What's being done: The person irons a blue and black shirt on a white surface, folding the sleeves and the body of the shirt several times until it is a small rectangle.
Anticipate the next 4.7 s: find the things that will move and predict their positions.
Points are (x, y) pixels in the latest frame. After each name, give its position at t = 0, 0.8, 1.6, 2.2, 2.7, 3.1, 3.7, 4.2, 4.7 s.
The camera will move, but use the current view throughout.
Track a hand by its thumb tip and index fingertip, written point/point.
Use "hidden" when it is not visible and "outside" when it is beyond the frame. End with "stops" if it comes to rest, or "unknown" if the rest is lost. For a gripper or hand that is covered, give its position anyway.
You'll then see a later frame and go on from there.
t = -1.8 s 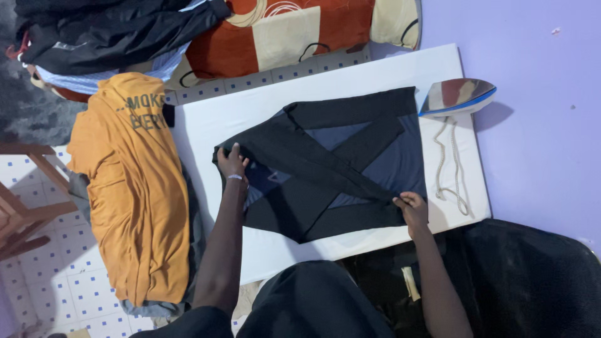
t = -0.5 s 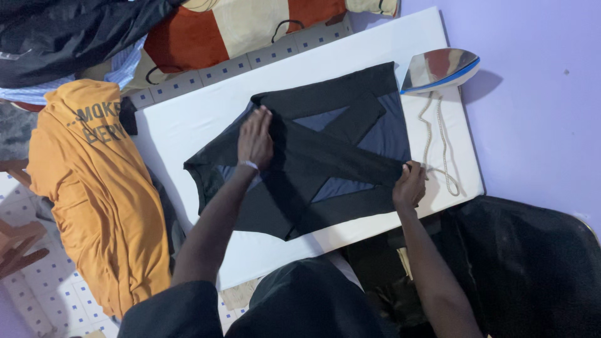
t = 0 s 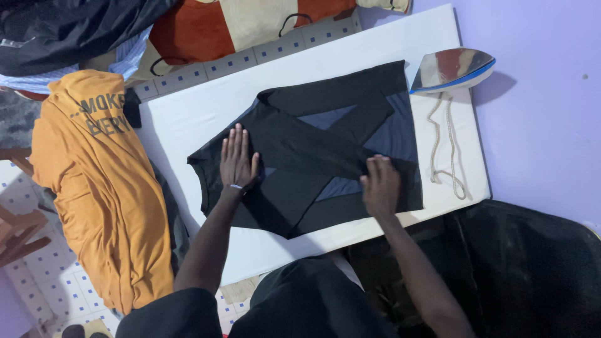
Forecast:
blue and white iron: (452, 71) (452, 71) (449, 70) (350, 162) (339, 153) (351, 163) (348, 153) (342, 168) (343, 167)
left hand: (256, 153)/(243, 129) (238, 164)/(223, 141) (268, 190)/(253, 170) (288, 190)/(288, 167) (290, 194)/(294, 170) (291, 193)/(294, 170) (295, 194)/(302, 170) (291, 132)/(291, 119) (310, 127)/(309, 118)
right hand: (363, 176)/(372, 159) (389, 186)/(408, 168) (455, 80)/(474, 68) (339, 166)/(343, 144) (324, 158)/(326, 139) (337, 172)/(337, 153) (337, 157)/(344, 140) (328, 181)/(327, 161) (328, 180)/(329, 160)

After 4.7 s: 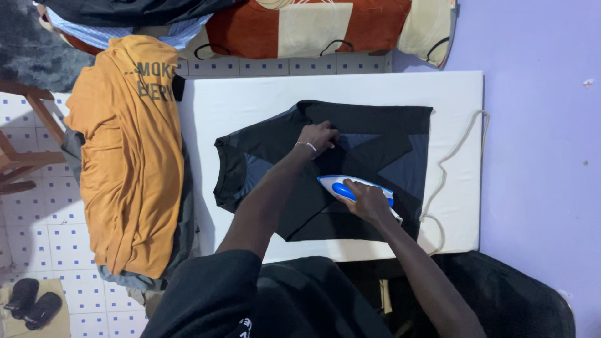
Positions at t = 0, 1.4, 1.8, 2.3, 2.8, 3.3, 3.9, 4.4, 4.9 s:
blue and white iron: (355, 192) (367, 200) (373, 210) (380, 216) (392, 233) (399, 240) (410, 228) (373, 181) (349, 169)
left hand: (333, 145)/(334, 137) (359, 160)/(355, 157) (369, 175)/(367, 171) (375, 178)/(375, 171) (388, 185)/(389, 182) (369, 203)/(374, 193) (346, 201)/(351, 190) (322, 207)/(331, 197) (270, 171)/(260, 151)
right hand: (339, 200)/(344, 182) (351, 204)/(361, 188) (356, 214)/(365, 198) (362, 219)/(372, 203) (375, 247)/(379, 227) (383, 252)/(385, 232) (396, 235)/(402, 217) (358, 185)/(366, 168) (331, 177)/(338, 161)

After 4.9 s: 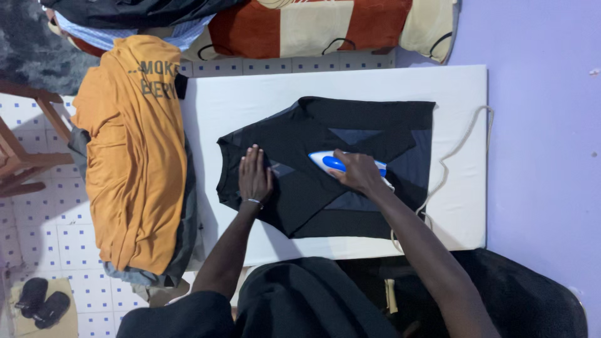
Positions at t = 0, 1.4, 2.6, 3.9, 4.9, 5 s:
blue and white iron: (347, 165) (326, 158) (306, 133) (318, 159) (279, 136) (276, 136)
left hand: (269, 168)/(258, 149) (253, 172)/(243, 150) (252, 173)/(250, 149) (291, 113)/(297, 98) (233, 155)/(225, 136) (232, 155)/(222, 135)
right hand: (328, 174)/(335, 158) (310, 170)/(313, 151) (291, 133)/(302, 121) (303, 164)/(313, 153) (263, 146)/(266, 128) (260, 147)/(265, 129)

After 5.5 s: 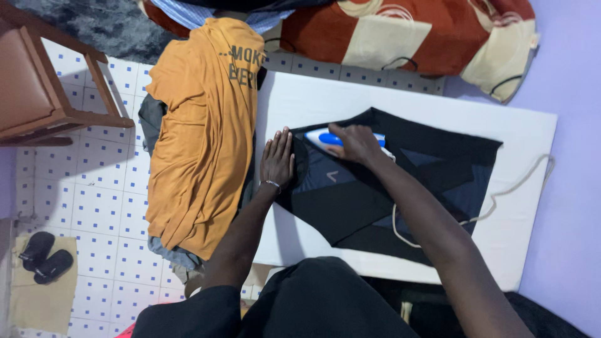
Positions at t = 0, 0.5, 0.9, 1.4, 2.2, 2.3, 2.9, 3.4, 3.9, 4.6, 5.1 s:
blue and white iron: (344, 142) (375, 189) (410, 240) (443, 245) (419, 253) (421, 257) (442, 268) (466, 275) (498, 280) (567, 223) (545, 198)
left hand: (293, 155)/(289, 132) (297, 157)/(290, 133) (334, 187)/(338, 162) (343, 217)/(350, 195) (336, 240)/(341, 233) (336, 241)/(344, 234) (334, 241)/(348, 240) (334, 242)/(348, 240) (334, 242)/(342, 241) (344, 210)/(348, 197) (345, 207)/(346, 197)
right hand: (327, 152)/(331, 130) (350, 191)/(359, 168) (385, 229)/(401, 217) (406, 225)/(420, 216) (377, 235)/(385, 220) (378, 242)/(385, 226) (400, 257)/(406, 237) (427, 265)/(432, 245) (462, 271)/(466, 257) (540, 224)/(567, 217) (548, 195)/(547, 185)

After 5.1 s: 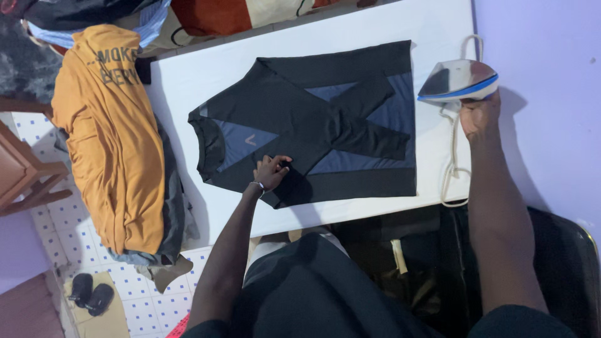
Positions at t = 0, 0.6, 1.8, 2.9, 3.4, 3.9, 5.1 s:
blue and black long-sleeve shirt: (308, 130) (308, 130) (308, 137) (301, 155) (293, 156) (290, 152) (293, 139)
blue and white iron: (459, 83) (461, 84) (471, 78) stops
left hand: (287, 171)/(288, 161) (289, 172)/(290, 162) (215, 167)/(211, 167) (217, 200)/(216, 204) (249, 228)/(248, 220) (275, 221)/(278, 215) (269, 199)/(272, 192)
right hand: (488, 80)/(482, 69) (463, 107)/(489, 93) (275, 211)/(267, 200) (284, 227)/(276, 217) (287, 229)/(279, 220) (287, 226)/(285, 217) (404, 160)/(404, 153)

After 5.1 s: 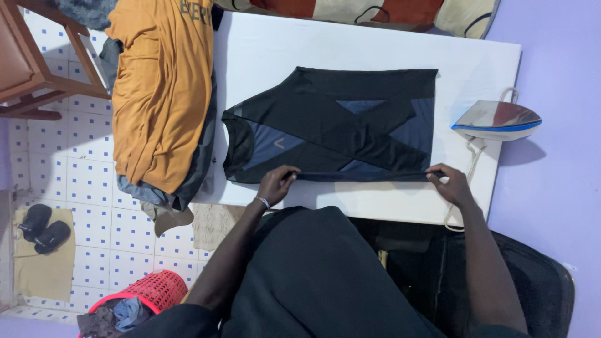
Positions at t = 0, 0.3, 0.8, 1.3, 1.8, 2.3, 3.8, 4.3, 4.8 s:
blue and black long-sleeve shirt: (334, 127) (334, 123) (333, 118) (335, 117) (335, 114) (337, 116) (336, 119) (334, 125) (332, 128)
left hand: (294, 177)/(298, 172) (291, 154)/(295, 149) (292, 125)/(294, 120) (291, 121)/(293, 117) (307, 139)/(305, 116) (270, 152)/(260, 132) (291, 120)/(278, 99) (296, 73)/(297, 80) (299, 88)/(298, 92)
right hand: (426, 175)/(427, 169) (433, 152)/(432, 148) (425, 123)/(427, 119) (425, 117)/(430, 114) (370, 136)/(380, 117) (380, 138)/(400, 117) (398, 119)/(417, 103) (423, 69)/(434, 65) (425, 74)/(430, 78)

